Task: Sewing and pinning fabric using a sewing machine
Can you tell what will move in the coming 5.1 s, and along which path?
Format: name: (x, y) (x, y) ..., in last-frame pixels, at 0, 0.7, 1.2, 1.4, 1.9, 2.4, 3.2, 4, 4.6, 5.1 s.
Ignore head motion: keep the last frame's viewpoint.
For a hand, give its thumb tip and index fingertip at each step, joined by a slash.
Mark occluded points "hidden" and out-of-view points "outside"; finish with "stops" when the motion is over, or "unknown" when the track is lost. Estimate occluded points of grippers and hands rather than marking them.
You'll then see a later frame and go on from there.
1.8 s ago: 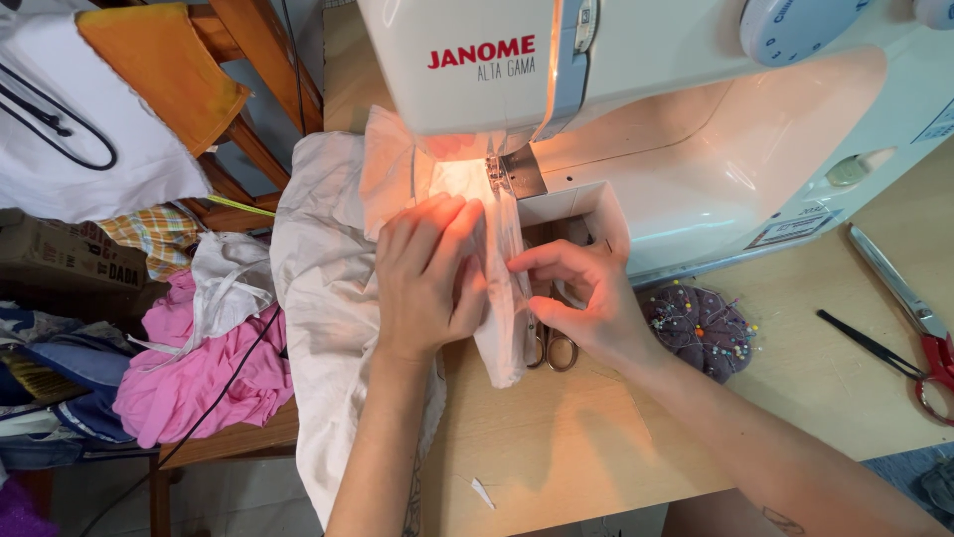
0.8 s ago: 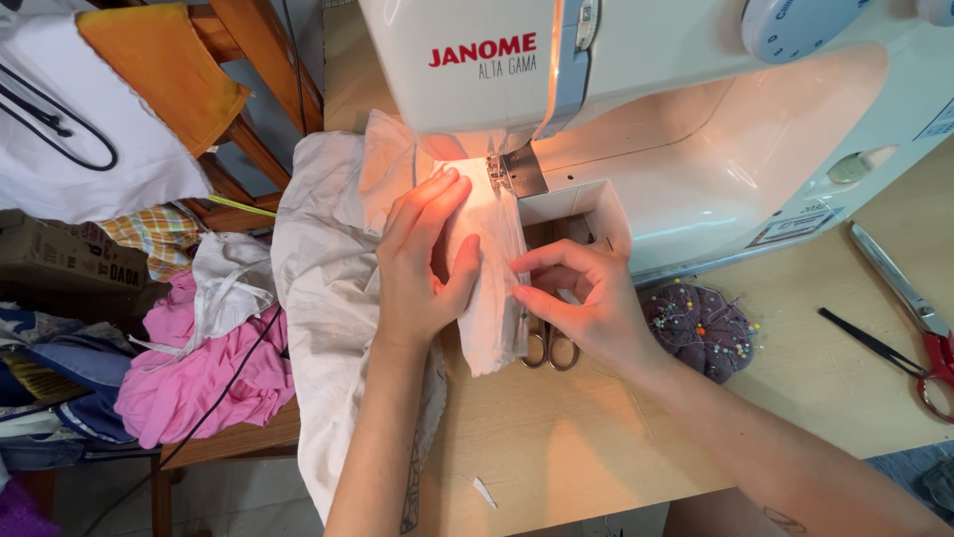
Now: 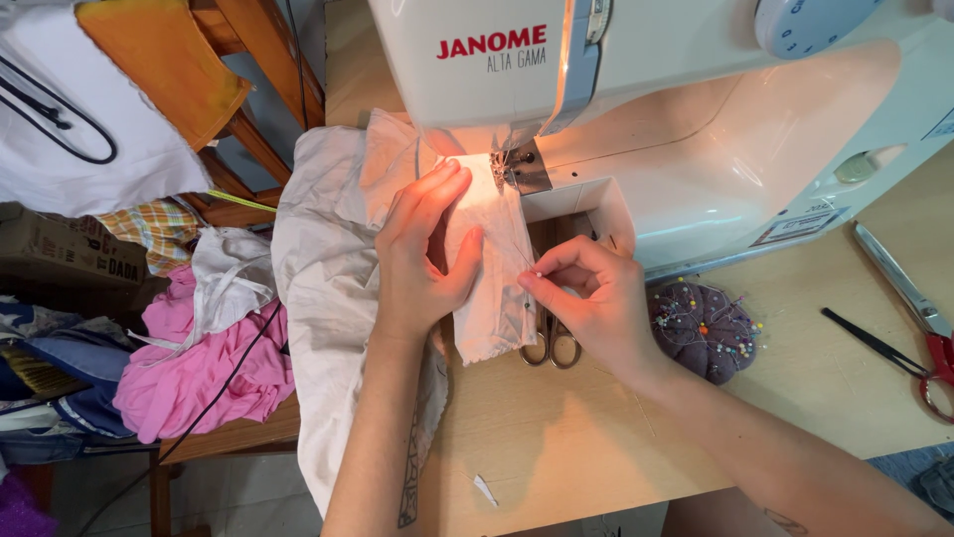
white fabric garment: (373, 258) (374, 259) (374, 258) (373, 258) (377, 256) stops
pink-headed sewing pin: (534, 270) (537, 268) (529, 266) (538, 258) (542, 252) (546, 245) (566, 252) (680, 286) hidden hidden
left hand: (476, 227)/(466, 177) (479, 228)/(466, 177) (479, 228)/(466, 178) (481, 227)/(466, 176) (483, 232)/(471, 180) (550, 256)/(547, 237) (544, 263)/(512, 221) (531, 261)/(488, 185) (528, 257)/(489, 186) (489, 239)/(482, 190)
right hand: (527, 278)/(536, 272) (538, 258)/(548, 247) (531, 271)/(536, 252) (546, 258)/(553, 237) (599, 232)/(605, 203) (551, 260)/(539, 254) (585, 243)/(584, 245) (691, 296)/(729, 311) (707, 308)/(718, 330) (539, 278)/(545, 224)

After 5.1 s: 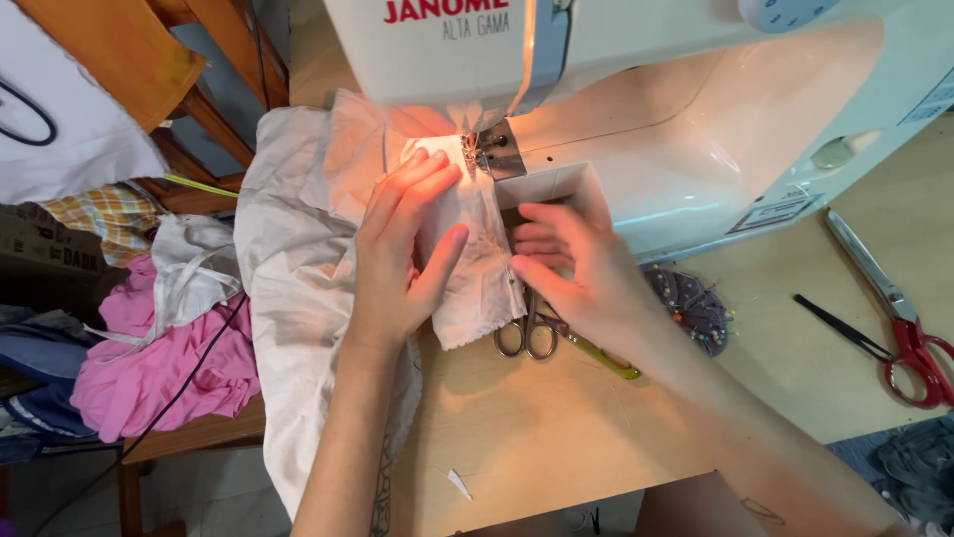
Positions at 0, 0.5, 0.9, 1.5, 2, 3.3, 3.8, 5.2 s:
white fabric garment: (347, 242) (331, 246) (325, 249) (362, 245) (340, 246) stops
left hand: (461, 227)/(454, 175) (412, 206)/(418, 167) (417, 251)/(391, 171) (348, 194)/(333, 176) (456, 219)/(447, 176) (454, 235)/(460, 194) (454, 245)/(453, 178) (473, 252)/(441, 154)
right hand: (516, 267)/(522, 210) (496, 286)/(499, 276) (495, 284)/(502, 283) (498, 285)/(507, 285) (491, 286)/(509, 264) (512, 291)/(498, 285) (511, 292)/(486, 271) (504, 293)/(487, 250)

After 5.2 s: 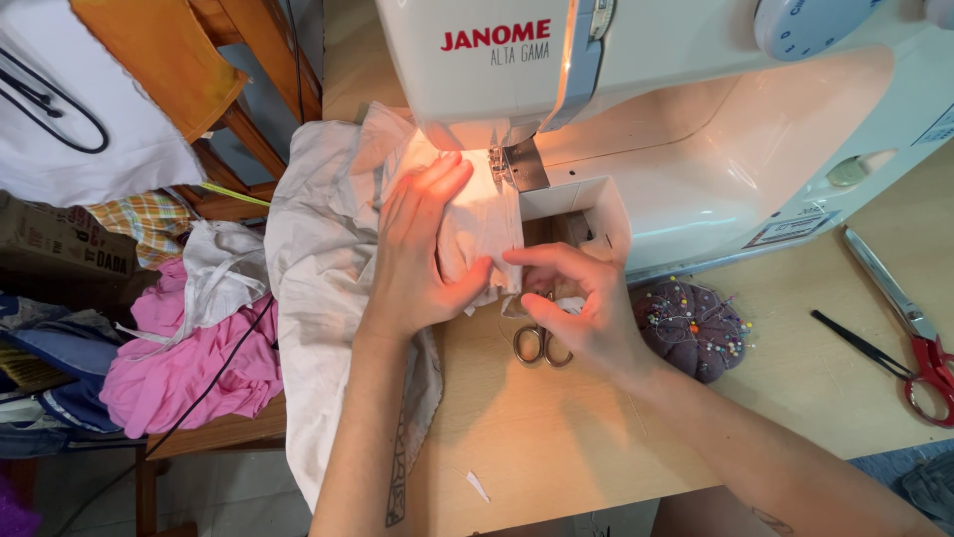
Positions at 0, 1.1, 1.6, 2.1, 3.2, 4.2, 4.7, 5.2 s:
left hand: (496, 259)/(470, 167) (480, 265)/(472, 174) (482, 242)/(480, 247) (464, 223)/(463, 246) (438, 254)/(467, 250) (442, 257)/(460, 258) (443, 256)/(456, 259) (515, 263)/(491, 296)
right hand: (525, 300)/(509, 258) (524, 298)/(509, 252) (526, 294)/(511, 252) (523, 291)/(514, 250) (671, 301)/(663, 315) (495, 248)/(525, 232) (536, 240)/(533, 246) (522, 245)/(529, 254)

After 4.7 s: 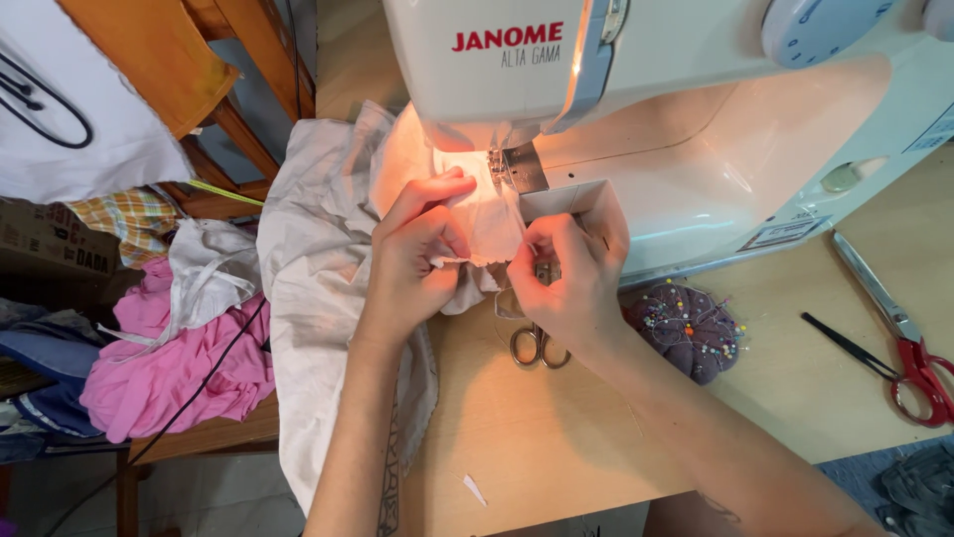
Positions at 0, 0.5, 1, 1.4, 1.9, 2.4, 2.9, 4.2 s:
left hand: (443, 256)/(457, 259) (515, 263)/(491, 296) (513, 236)/(515, 244) (470, 222)/(477, 205) (515, 208)/(475, 194) (519, 199)/(478, 194) (512, 206)/(478, 192) (496, 230)/(482, 189)
right hand: (537, 241)/(535, 247) (523, 246)/(530, 255) (513, 247)/(523, 258) (511, 250)/(521, 253) (506, 255)/(512, 235) (510, 250)/(508, 240) (524, 225)/(520, 223) (524, 257)/(511, 239)

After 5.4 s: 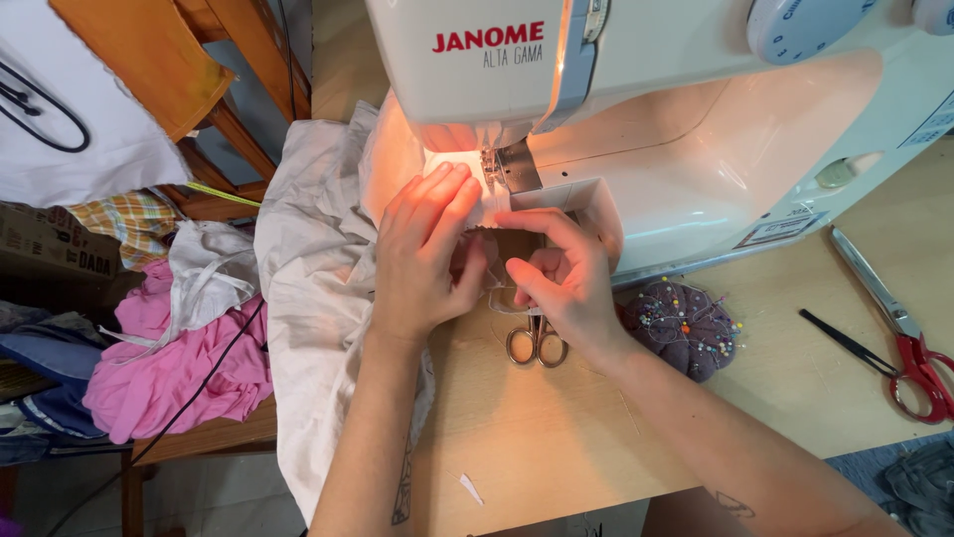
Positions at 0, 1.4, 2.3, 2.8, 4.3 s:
left hand: (475, 236)/(478, 184) (468, 225)/(478, 186) (466, 228)/(470, 183) (459, 237)/(464, 173) (442, 240)/(455, 184)
right hand: (513, 261)/(498, 221) (518, 265)/(511, 205) (852, 142)/(820, 222) (839, 143)/(811, 227) (582, 83)/(561, 83)

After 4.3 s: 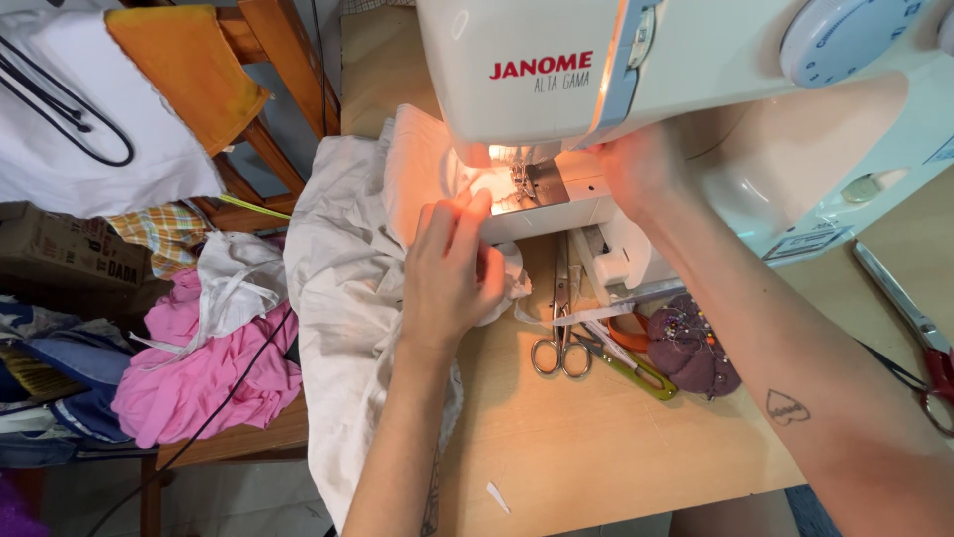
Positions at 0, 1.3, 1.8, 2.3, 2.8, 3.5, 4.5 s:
white fabric garment: (379, 251) (384, 263) (377, 263) (386, 269) (395, 265) (390, 267) (389, 268)
yellow-green thread snips: (635, 370) (635, 370) (635, 370) (635, 370) (601, 343) (574, 288) (541, 282)
left hand: (474, 247)/(489, 193) (524, 273)/(483, 277) (493, 252)/(456, 289) (510, 303)/(490, 302) (517, 288)/(506, 283) (526, 304)/(529, 235) (531, 309)/(533, 232)
right hand: (608, 98)/(588, 99) (519, 306)/(524, 319) (507, 336)/(511, 346) (560, 280)/(561, 292) (611, 364)/(642, 353) (580, 272)/(575, 299) (547, 281)/(572, 304)

